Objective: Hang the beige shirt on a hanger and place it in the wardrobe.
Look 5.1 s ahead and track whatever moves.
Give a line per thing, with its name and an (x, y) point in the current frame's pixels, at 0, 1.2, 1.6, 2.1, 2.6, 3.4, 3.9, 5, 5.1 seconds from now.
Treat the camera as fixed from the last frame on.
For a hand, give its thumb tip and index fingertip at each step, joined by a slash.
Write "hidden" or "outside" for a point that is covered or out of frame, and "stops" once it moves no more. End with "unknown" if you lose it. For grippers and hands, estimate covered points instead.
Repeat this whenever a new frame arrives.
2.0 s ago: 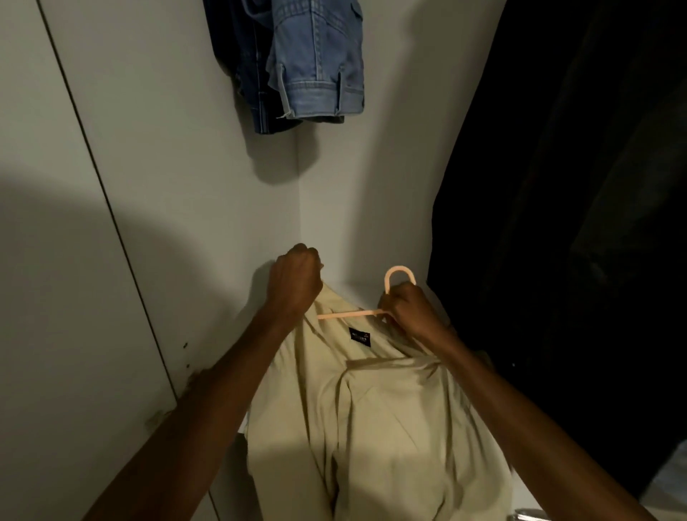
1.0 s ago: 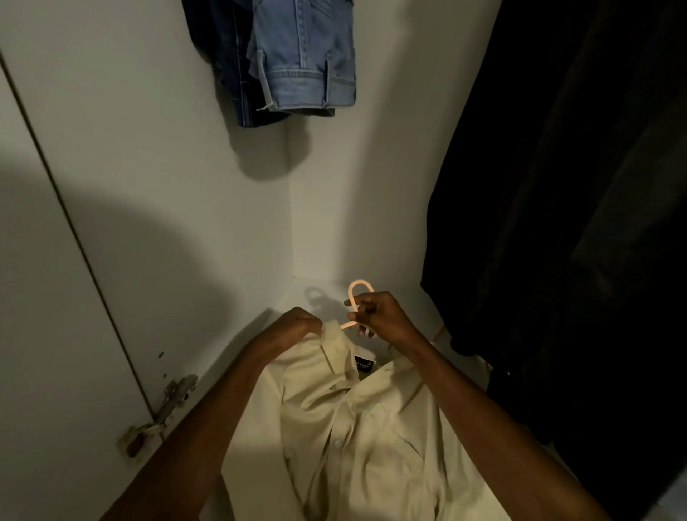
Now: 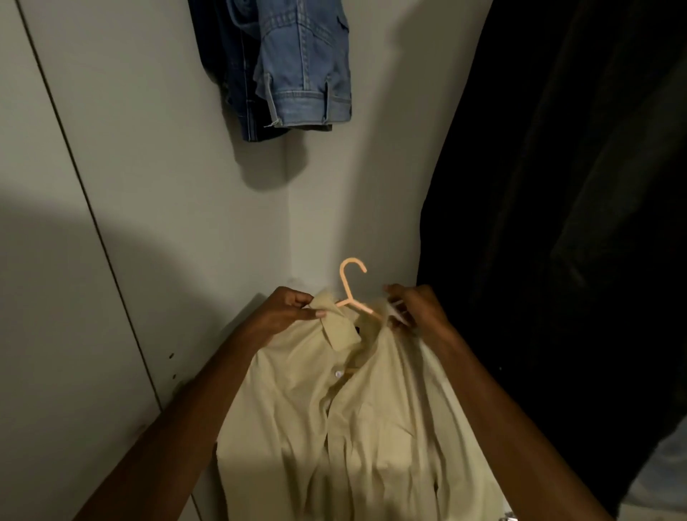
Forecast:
beige button-up shirt: (352, 424) (346, 467) (339, 468) stops
peach plastic hanger: (351, 301) (337, 346) stops
left hand: (325, 317)/(319, 316) (320, 392)/(326, 385) (322, 394)/(327, 387) (327, 386)/(327, 381) (328, 388)/(330, 381) (330, 391)/(332, 387) (329, 389)/(334, 382) (334, 392)/(337, 386) (334, 392)/(336, 386)
right hand: (385, 296)/(387, 301) (363, 380)/(359, 371) (330, 398)/(340, 391) (338, 395)/(345, 388) (361, 393)/(355, 385) (349, 401)/(350, 393) (347, 398)/(339, 392) (343, 399)/(340, 401) (343, 401)/(338, 400)

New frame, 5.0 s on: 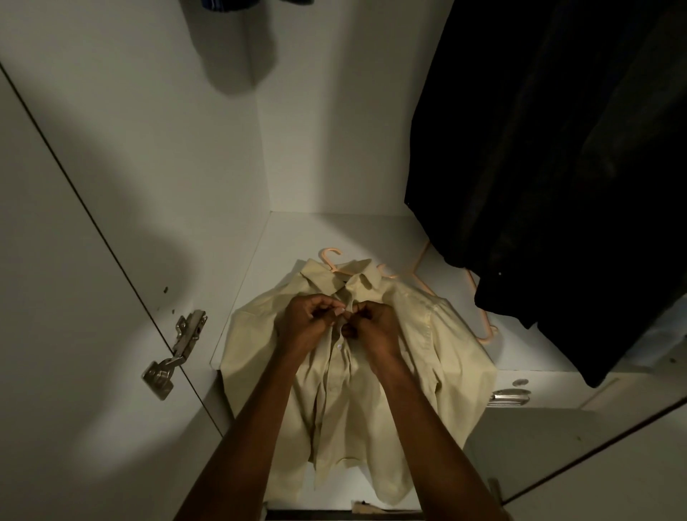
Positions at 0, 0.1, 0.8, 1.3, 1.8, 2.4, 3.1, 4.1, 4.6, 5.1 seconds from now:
left hand: (337, 312)/(341, 307) (337, 312)/(340, 307) (338, 309)/(339, 304) (336, 312)/(338, 307) (331, 311)/(333, 302) (336, 311)/(333, 307) (344, 295)/(317, 297) (353, 286)/(315, 280) (331, 285)/(324, 275) (348, 280)/(340, 281)
right hand: (348, 318)/(346, 320) (348, 320)/(345, 319) (342, 320)/(343, 318) (335, 320)/(342, 319) (347, 321)/(339, 318) (360, 300)/(357, 306) (358, 286)/(361, 288) (359, 300)/(364, 294) (354, 296)/(360, 294) (361, 293)/(362, 297)

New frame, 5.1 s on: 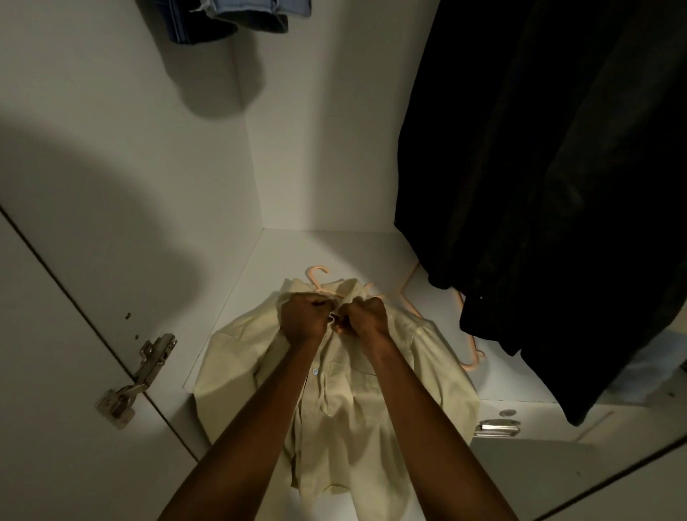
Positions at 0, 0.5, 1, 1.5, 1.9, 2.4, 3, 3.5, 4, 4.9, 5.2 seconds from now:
left hand: (332, 300)/(324, 301) (333, 305)/(334, 302) (340, 303)/(339, 298) (334, 297)/(336, 283) (334, 305)/(337, 303) (330, 315)/(330, 312) (324, 320)/(332, 310) (331, 316)/(330, 305) (326, 315)/(316, 305) (321, 314)/(323, 309) (319, 315)/(310, 304)
right hand: (344, 315)/(345, 318) (342, 308)/(346, 305) (339, 310)/(342, 313) (345, 314)/(344, 314) (347, 315)/(343, 317) (342, 319)/(335, 314) (342, 318)/(333, 315) (337, 318)/(332, 314) (340, 320)/(332, 315) (360, 307)/(359, 305) (367, 306)/(368, 300)

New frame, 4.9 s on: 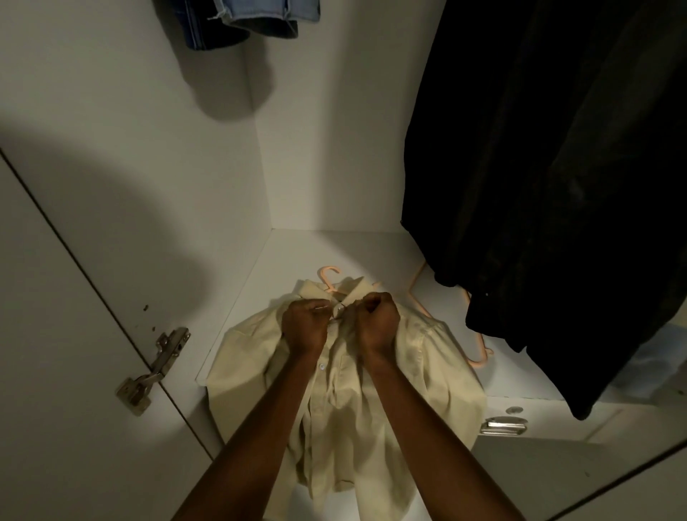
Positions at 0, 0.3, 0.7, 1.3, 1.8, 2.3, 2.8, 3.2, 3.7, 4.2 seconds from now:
beige button-up shirt: (341, 397) (342, 399) (342, 397) (343, 400) (343, 392) (346, 384) (347, 373) (353, 357) (374, 297) (394, 229)
peach plastic hanger: (332, 288) (332, 291) (337, 288) (341, 291) (347, 272) (357, 242) (371, 216) (372, 175) (414, 38) outside
left hand: (328, 311)/(330, 306) (327, 312)/(318, 301) (318, 279)/(310, 281) (331, 295)/(317, 279) (333, 275)/(322, 269) (349, 253)/(356, 242) (363, 229)/(371, 216) (375, 181)/(358, 187) (312, 134)/(304, 150) (324, 40)/(320, 45)
right hand: (367, 304)/(366, 303) (374, 303)/(375, 298) (374, 307)/(385, 306) (377, 311)/(382, 306) (388, 299)/(394, 298) (396, 282)/(395, 269) (388, 266)/(385, 259) (411, 211)/(432, 229) (456, 139)/(460, 155) (608, 18)/(576, 45)

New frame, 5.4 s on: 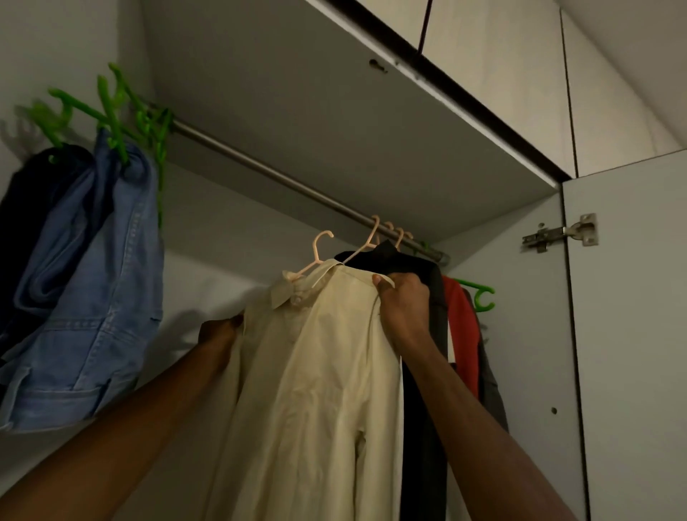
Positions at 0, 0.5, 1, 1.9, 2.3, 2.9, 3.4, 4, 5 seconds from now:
beige button-up shirt: (317, 403) (316, 361) (324, 372) (310, 395) (311, 429) (336, 487) (360, 503) outside hidden
peach plastic hanger: (318, 261) (331, 230) (350, 236) (349, 238) (349, 238) (349, 238) (349, 238) hidden hidden
right hand: (378, 273)/(375, 293) (383, 236)/(382, 251) (395, 254)/(389, 261) (362, 278)/(380, 277) (371, 333)/(401, 307) (364, 419)/(415, 362) outside/(342, 507) unknown

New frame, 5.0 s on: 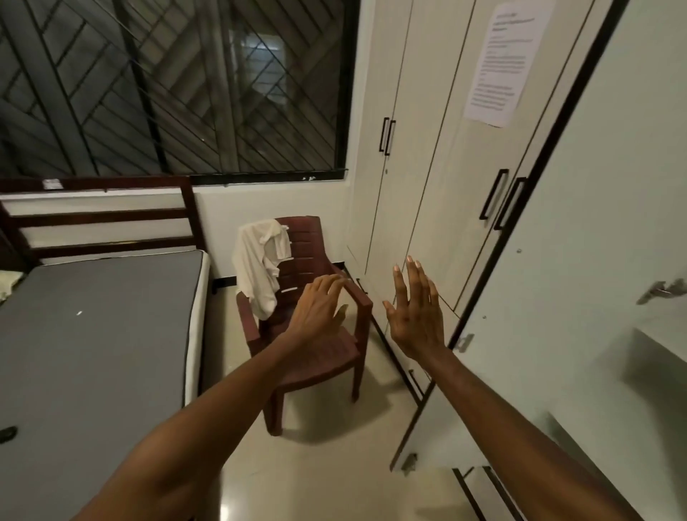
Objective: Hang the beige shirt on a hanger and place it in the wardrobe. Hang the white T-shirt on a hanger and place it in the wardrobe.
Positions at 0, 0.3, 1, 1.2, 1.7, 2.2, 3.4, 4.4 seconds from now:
white T-shirt: (259, 261) (259, 261) (259, 261) (259, 261) (259, 261) (259, 260) (250, 215) (280, 250)
left hand: (343, 306)/(343, 281) (302, 294)/(284, 266) (267, 260)/(252, 247) (263, 255)/(250, 244) (250, 232)/(241, 228) (246, 235)/(237, 227) (214, 229)/(222, 232) (258, 204)/(267, 202)
right hand: (384, 302)/(396, 270) (338, 289)/(349, 263) (300, 253)/(310, 238) (293, 244)/(306, 231) (274, 235)/(286, 231) (266, 234)/(271, 234) (271, 160)/(271, 161) (289, 240)/(301, 226)

